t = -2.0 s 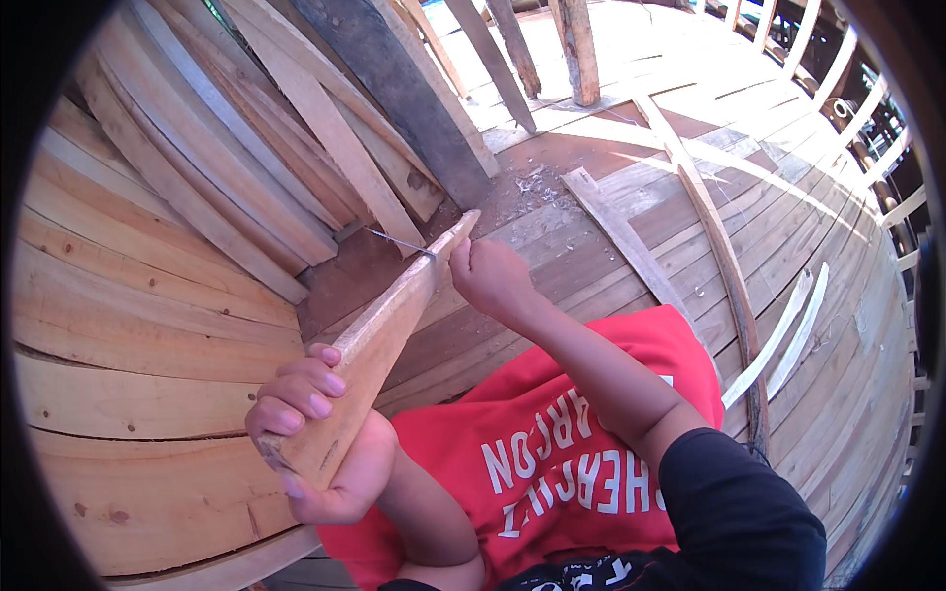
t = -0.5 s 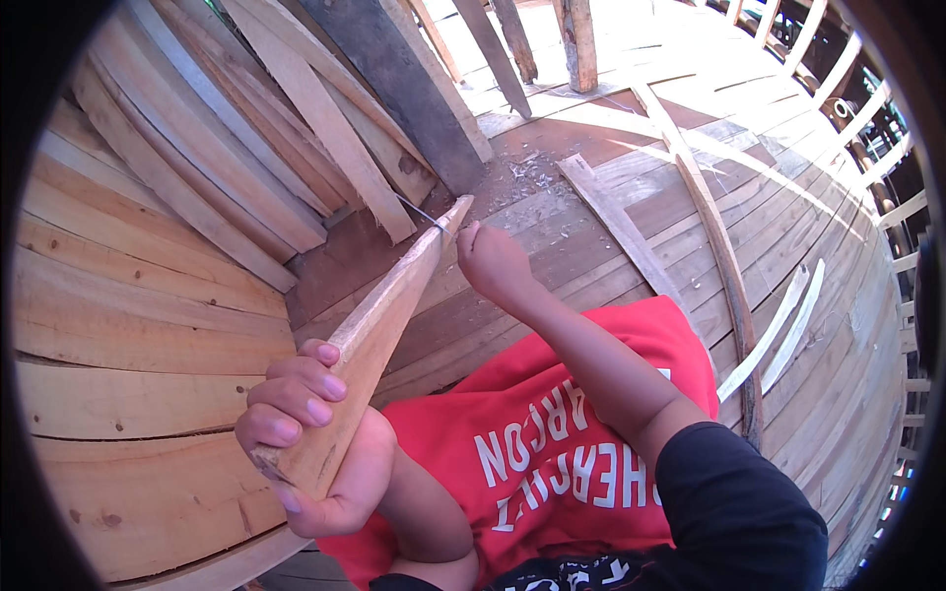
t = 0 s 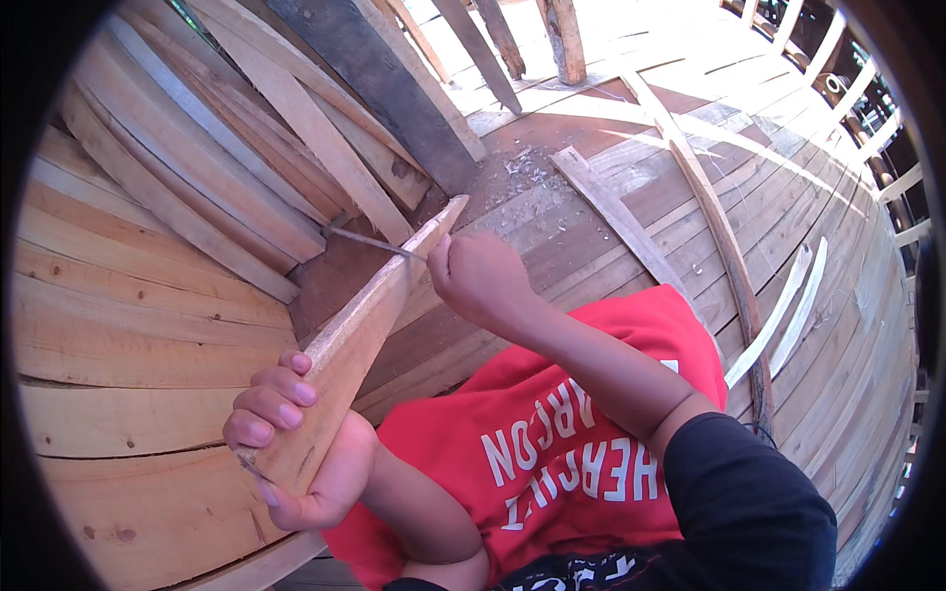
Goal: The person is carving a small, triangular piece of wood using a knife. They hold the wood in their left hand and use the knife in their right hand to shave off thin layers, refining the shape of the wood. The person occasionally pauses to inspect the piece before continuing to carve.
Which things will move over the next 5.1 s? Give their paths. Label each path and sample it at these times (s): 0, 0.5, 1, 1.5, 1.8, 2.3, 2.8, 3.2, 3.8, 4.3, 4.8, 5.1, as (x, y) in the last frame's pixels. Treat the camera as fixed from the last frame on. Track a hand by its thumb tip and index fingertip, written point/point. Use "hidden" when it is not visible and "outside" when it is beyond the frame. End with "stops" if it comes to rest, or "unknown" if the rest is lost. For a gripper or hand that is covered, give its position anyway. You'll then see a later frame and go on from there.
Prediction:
tapered triangular wood piece: (355, 340) (383, 330) (382, 325) (378, 327) (384, 326) (393, 326) (377, 331) (382, 330) (374, 328) (391, 326) (379, 331) (375, 333)
carving knife: (396, 250) (438, 229) (406, 252) (426, 244) (431, 230) (432, 226) (397, 255) (420, 234) (397, 249) (424, 231) (405, 243) (398, 250)
left hand: (271, 497)/(267, 430) (293, 509)/(293, 451) (298, 514)/(318, 469) (292, 513)/(319, 457) (293, 514)/(301, 449) (310, 512)/(292, 442) (291, 505)/(283, 439) (294, 506)/(286, 440) (283, 499)/(279, 436) (285, 504)/(291, 440) (310, 520)/(309, 456) (290, 505)/(285, 443)
right hand: (447, 238)/(462, 274) (463, 225)/(477, 258) (456, 236)/(471, 267) (460, 233)/(472, 263) (463, 233)/(472, 259) (460, 222)/(469, 258) (446, 237)/(460, 276) (455, 227)/(468, 266) (442, 232)/(459, 273) (456, 225)/(473, 263) (458, 226)/(472, 259) (448, 235)/(463, 270)

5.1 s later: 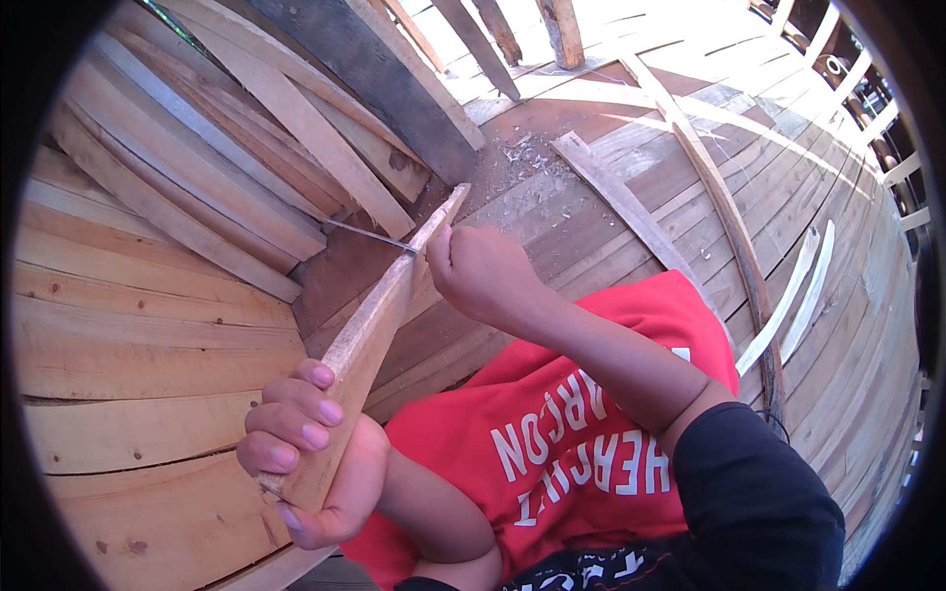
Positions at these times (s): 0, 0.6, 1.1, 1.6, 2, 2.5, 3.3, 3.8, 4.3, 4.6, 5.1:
tapered triangular wood piece: (372, 335) (385, 336) (382, 324) (388, 324) (384, 326) (374, 329) (374, 331) (371, 330) (376, 331) (384, 326) (393, 327)
carving knife: (398, 244) (400, 237) (409, 231) (427, 223) (415, 229) (403, 237) (409, 233) (413, 231) (410, 232) (444, 215) (445, 207)
left hand: (293, 517)/(283, 454) (323, 528)/(300, 455) (285, 512)/(268, 442) (292, 514)/(277, 443) (288, 512)/(273, 441) (288, 512)/(273, 440) (294, 510)/(278, 440) (291, 506)/(273, 436) (298, 510)/(283, 441) (304, 509)/(286, 442) (312, 522)/(311, 450)
right hand: (448, 226)/(465, 262) (450, 221)/(463, 257) (451, 224)/(464, 260) (456, 214)/(467, 253) (456, 217)/(465, 252) (456, 217)/(469, 254) (460, 215)/(472, 250) (465, 212)/(474, 247) (465, 209)/(479, 241) (471, 209)/(483, 239) (476, 203)/(487, 235)

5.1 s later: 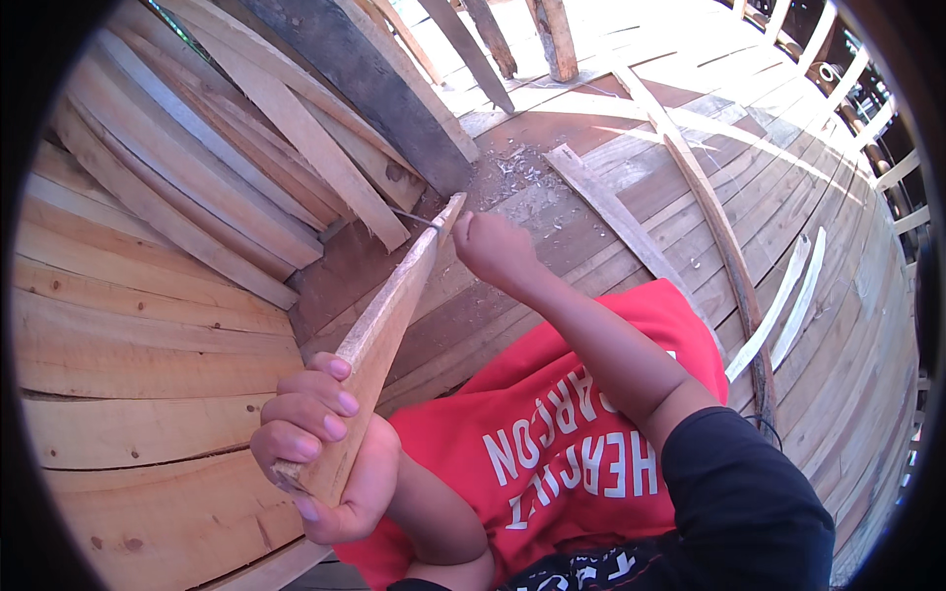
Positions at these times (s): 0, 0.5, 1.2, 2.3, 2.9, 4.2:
tapered triangular wood piece: (378, 334) (363, 336) (360, 338) (344, 332) (353, 345) (353, 341)
carving knife: (432, 223) (402, 246) (396, 248) (434, 196) (393, 251) (406, 242)
left hand: (305, 512)/(305, 444) (287, 494)/(274, 432) (285, 499)/(271, 434) (248, 497)/(257, 447) (276, 511)/(298, 481) (267, 515)/(290, 468)
right hand: (460, 219)/(472, 249) (443, 233)/(452, 264) (442, 236)/(452, 267) (461, 205)/(470, 211) (428, 246)/(453, 277) (436, 241)/(458, 275)

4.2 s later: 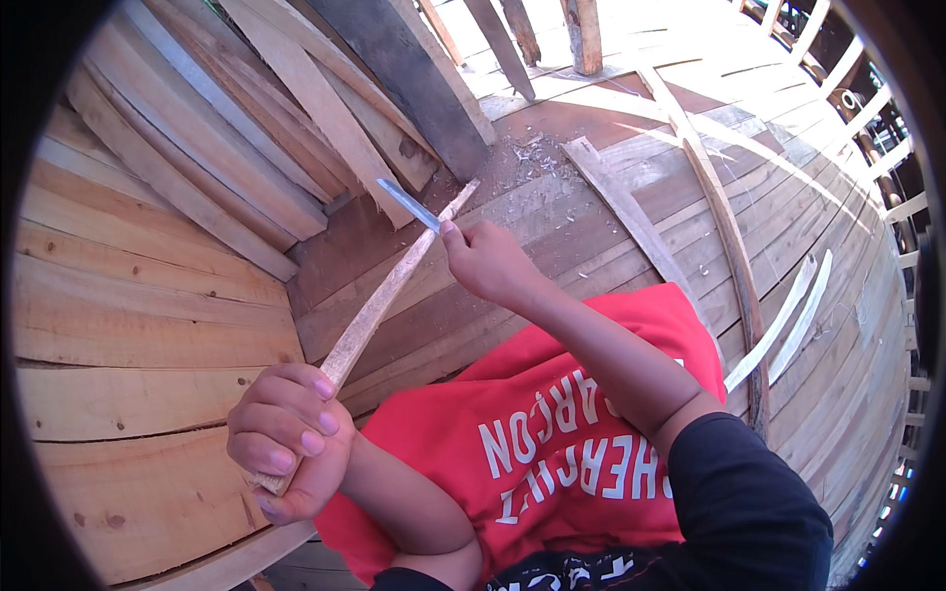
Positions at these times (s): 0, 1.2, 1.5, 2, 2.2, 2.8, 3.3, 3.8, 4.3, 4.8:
carving knife: (424, 216) (427, 208) (438, 203) (455, 200) (454, 199) (437, 203) (446, 204) (456, 210) (420, 225) (418, 225)
left hand: (260, 506)/(289, 456) (254, 496)/(274, 443) (265, 504)/(280, 445) (273, 514)/(289, 452) (270, 512)/(288, 451) (262, 505)/(274, 446) (252, 501)/(255, 443) (242, 497)/(246, 439) stops
right hand: (456, 218)/(474, 256) (451, 218)/(466, 255) (459, 218)/(468, 251) (464, 204)/(476, 246) (461, 209)/(474, 249) (455, 215)/(469, 246) (450, 222)/(464, 248) (461, 227)/(472, 250) (433, 245)/(446, 258) (431, 248)/(442, 261)

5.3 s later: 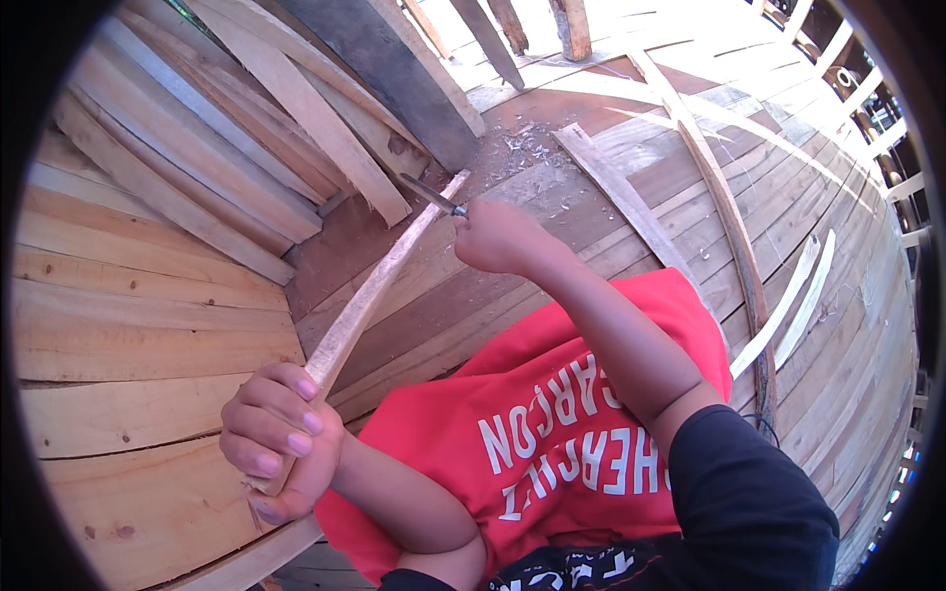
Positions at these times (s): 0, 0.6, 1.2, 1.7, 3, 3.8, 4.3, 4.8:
tapered triangular wood piece: (359, 307) (304, 319) (311, 367) (306, 361) (298, 353) (305, 354) stops
carving knife: (443, 202) (441, 227) (402, 250) (419, 251) (376, 265) (379, 266) (476, 193) (423, 235)
left hand: (254, 511)/(274, 463) (194, 407)/(202, 367) (226, 421)/(259, 413) (227, 425)/(253, 414) (236, 408)/(255, 396) (241, 405)/(265, 390) (247, 395)/(273, 387) (237, 402)/(270, 390)
right hand: (463, 224)/(475, 224) (460, 240)/(474, 231) (432, 245)/(453, 274) (433, 243)/(451, 273) (412, 258)/(442, 291) (419, 258)/(445, 286) (494, 197)/(508, 221) (453, 222)/(474, 250)

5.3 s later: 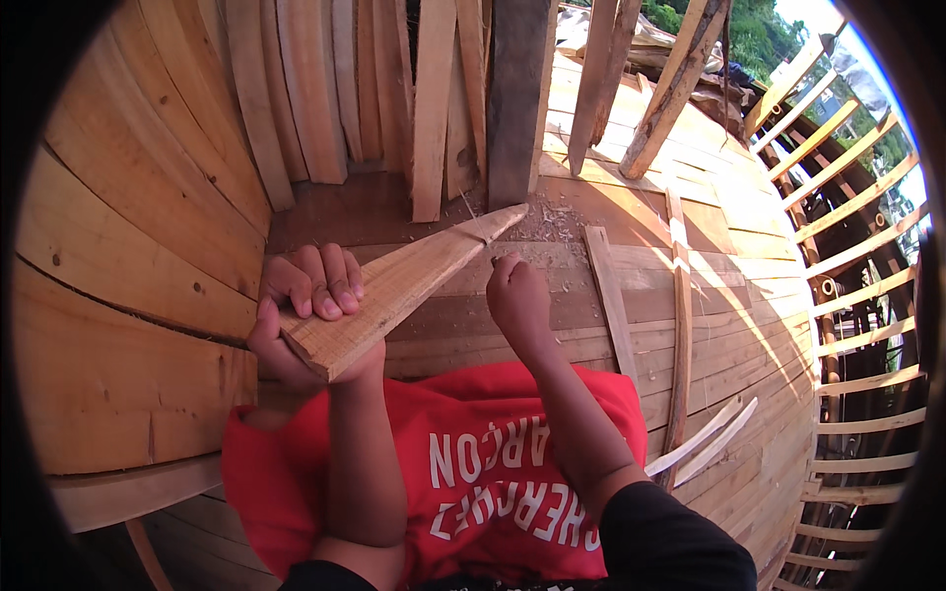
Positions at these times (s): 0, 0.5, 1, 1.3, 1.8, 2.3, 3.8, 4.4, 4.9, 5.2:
tapered triangular wood piece: (396, 288) (385, 306) (381, 295) (389, 300) (370, 297) (375, 290) (465, 272) (449, 272) (466, 277) (478, 278)
carving knife: (485, 241) (445, 263) (449, 252) (490, 241) (423, 260) (439, 257) (458, 242) (442, 256) (470, 246) (496, 234)
left hand: (270, 296)/(303, 312) (218, 350)/(265, 368) (205, 326)/(250, 345) (211, 334)/(261, 351) (205, 339)/(246, 345) (217, 330)/(248, 333) (287, 375)/(372, 352) (277, 369)/(358, 349) (309, 374)/(394, 357) (343, 393)/(403, 372)
right hand: (508, 252)/(498, 283) (481, 265)/(476, 297) (478, 263)/(471, 296) (512, 250)/(504, 280) (467, 261)/(460, 300) (470, 260)/(461, 294) (497, 254)/(485, 293) (494, 254)/(488, 297) (504, 245)/(493, 276) (521, 242)/(513, 276)

